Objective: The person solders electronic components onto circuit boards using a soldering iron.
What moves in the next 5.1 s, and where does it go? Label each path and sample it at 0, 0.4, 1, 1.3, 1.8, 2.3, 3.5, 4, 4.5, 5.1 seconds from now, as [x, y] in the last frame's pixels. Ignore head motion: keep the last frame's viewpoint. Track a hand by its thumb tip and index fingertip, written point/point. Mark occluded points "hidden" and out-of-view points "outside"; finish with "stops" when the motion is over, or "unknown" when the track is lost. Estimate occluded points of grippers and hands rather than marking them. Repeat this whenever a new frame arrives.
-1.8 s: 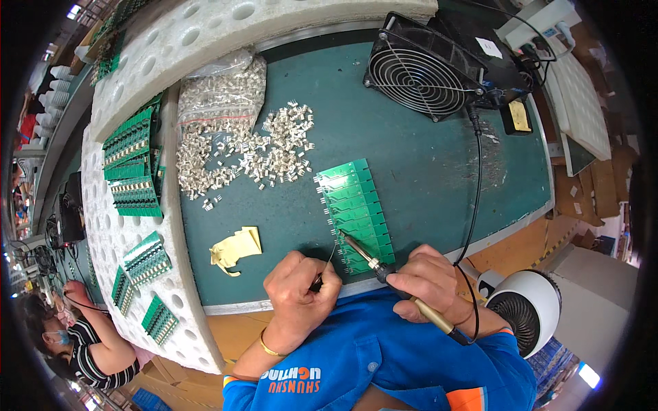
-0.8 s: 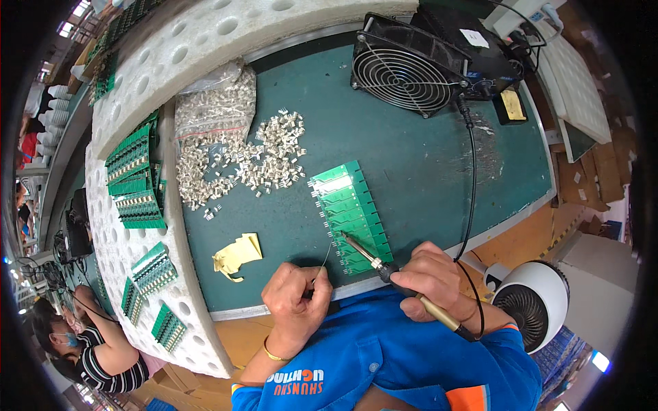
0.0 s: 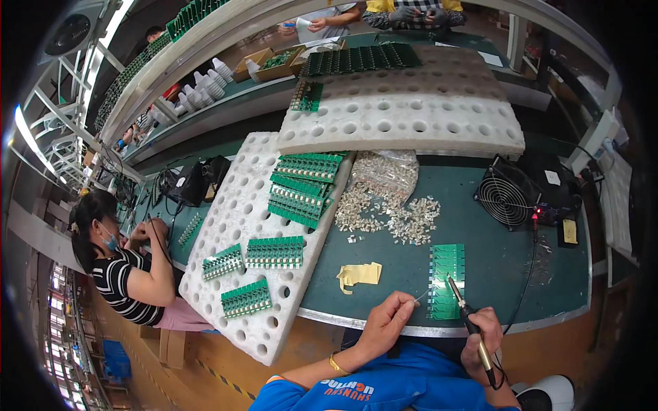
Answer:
left hand: [412, 306]/[417, 308] [410, 299]/[408, 293] [404, 301]/[401, 303] [405, 296]/[400, 302] [403, 302]/[395, 309] [407, 303]/[404, 304] [402, 308]/[399, 311] [404, 308]/[402, 311] stops
right hand: [469, 338]/[472, 317] [460, 342]/[468, 318] [452, 346]/[460, 323] [454, 346]/[463, 319] [458, 347]/[465, 316] [457, 349]/[463, 318] [457, 348]/[461, 319] [456, 346]/[460, 319] [458, 340]/[465, 327] [461, 332]/[462, 323]

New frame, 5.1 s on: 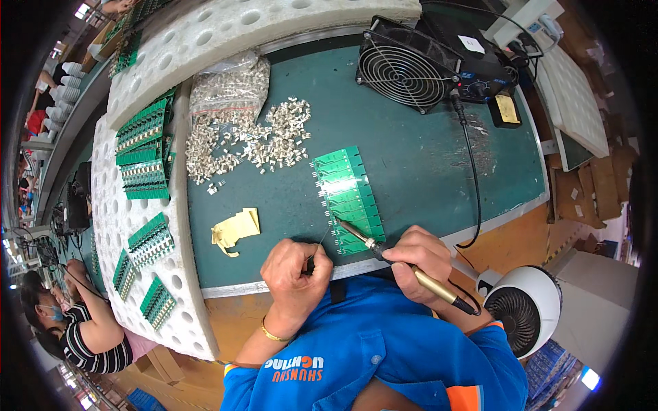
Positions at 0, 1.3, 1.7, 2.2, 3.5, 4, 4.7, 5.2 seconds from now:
soldering iron: [392, 258] [387, 259] [383, 265] stops
right hand: [391, 265]/[389, 252] [380, 272]/[385, 260] [376, 285]/[381, 266] [376, 294]/[383, 269] [383, 298]/[388, 270] [384, 290]/[388, 272] [385, 278]/[387, 270] [383, 281]/[385, 270]

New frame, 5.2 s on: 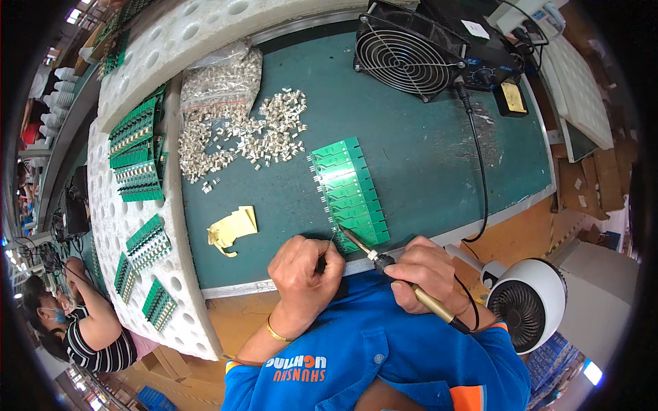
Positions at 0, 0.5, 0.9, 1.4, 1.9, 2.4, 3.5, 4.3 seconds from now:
right hand: [386, 280]/[388, 268] [384, 296]/[389, 273] [383, 306]/[388, 276] [385, 308]/[390, 279] [379, 307]/[385, 279] [385, 306]/[391, 278] [389, 298]/[394, 278] [396, 290]/[399, 273]

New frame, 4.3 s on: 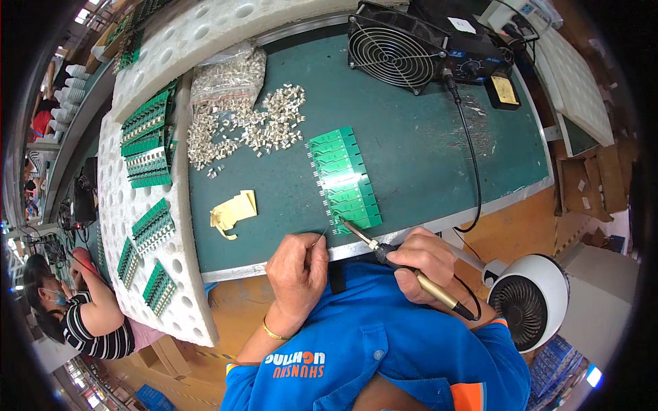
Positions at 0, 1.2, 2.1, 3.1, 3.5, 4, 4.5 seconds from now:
right hand: [389, 273]/[392, 256] [383, 274]/[387, 258] [378, 296]/[385, 266] [381, 302]/[388, 271] [385, 301]/[390, 269] [390, 289]/[393, 266] [391, 274]/[393, 265]

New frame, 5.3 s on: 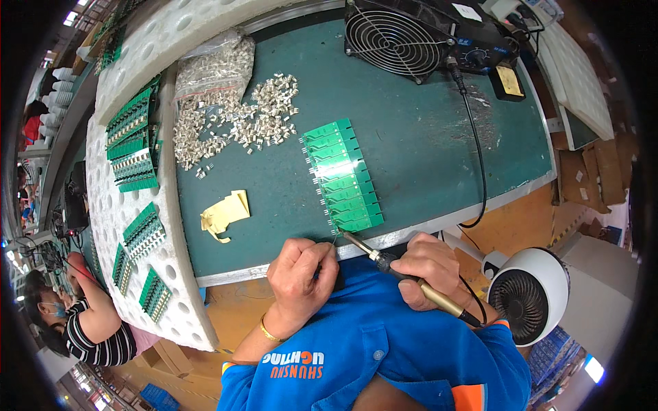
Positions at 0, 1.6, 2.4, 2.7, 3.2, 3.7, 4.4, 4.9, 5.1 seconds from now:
soldering iron: [392, 265] [388, 273] [387, 279] [387, 280] [395, 276] [389, 275] [390, 276] [397, 274] [394, 244]
thin solder wire: [335, 241] [337, 238] [337, 239] [336, 238] [325, 236] [324, 237] [311, 231] [304, 228] [298, 218]
left hand: [329, 248]/[327, 247] [332, 247]/[330, 245] [330, 246]/[330, 245] [330, 246]/[330, 245] [321, 243]/[318, 243] [323, 243]/[316, 244] [309, 236]/[303, 240] [302, 237]/[298, 237] [298, 227]/[296, 226]
right hand: [391, 284]/[396, 264] [382, 305]/[391, 272] [377, 310]/[387, 279] [377, 311]/[388, 279] [387, 311]/[395, 277] [383, 308]/[390, 277] [383, 308]/[390, 276] [395, 311]/[399, 278] [374, 295]/[381, 260]

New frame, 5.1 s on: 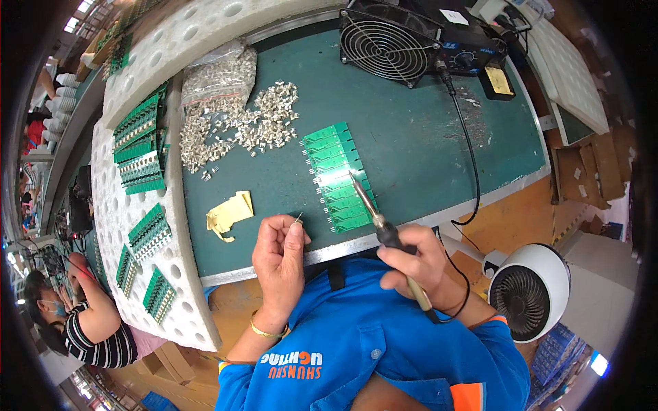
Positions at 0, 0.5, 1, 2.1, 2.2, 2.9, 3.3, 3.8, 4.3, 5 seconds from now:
soldering iron: [391, 239] [380, 216] [397, 223] [380, 278] [381, 278] [380, 274] [386, 276] [392, 275] [387, 264] [372, 260]
thin solder wire: [298, 218] [299, 196] [301, 174] hidden hidden hidden hidden hidden hidden hidden
green circuit board panel: [340, 177] [338, 177] [333, 170] [293, 162] [294, 162] [288, 158] [287, 161] [287, 165] [301, 180] [302, 181]
left hand: [298, 226]/[297, 226] [295, 184]/[307, 180] [317, 167]/[322, 179] [264, 159]/[279, 160] [264, 159]/[280, 161] [260, 160]/[275, 154] [258, 163]/[272, 155] [258, 166]/[274, 159] [265, 178]/[284, 181] [268, 184]/[287, 180]
right hand: [373, 289]/[379, 255] [360, 250]/[370, 226] [384, 263]/[393, 234] [402, 319]/[381, 286] [401, 319]/[381, 285] [400, 315]/[382, 284] [399, 316]/[383, 287] [413, 314]/[391, 281] [418, 299]/[390, 265] [391, 293]/[372, 263]

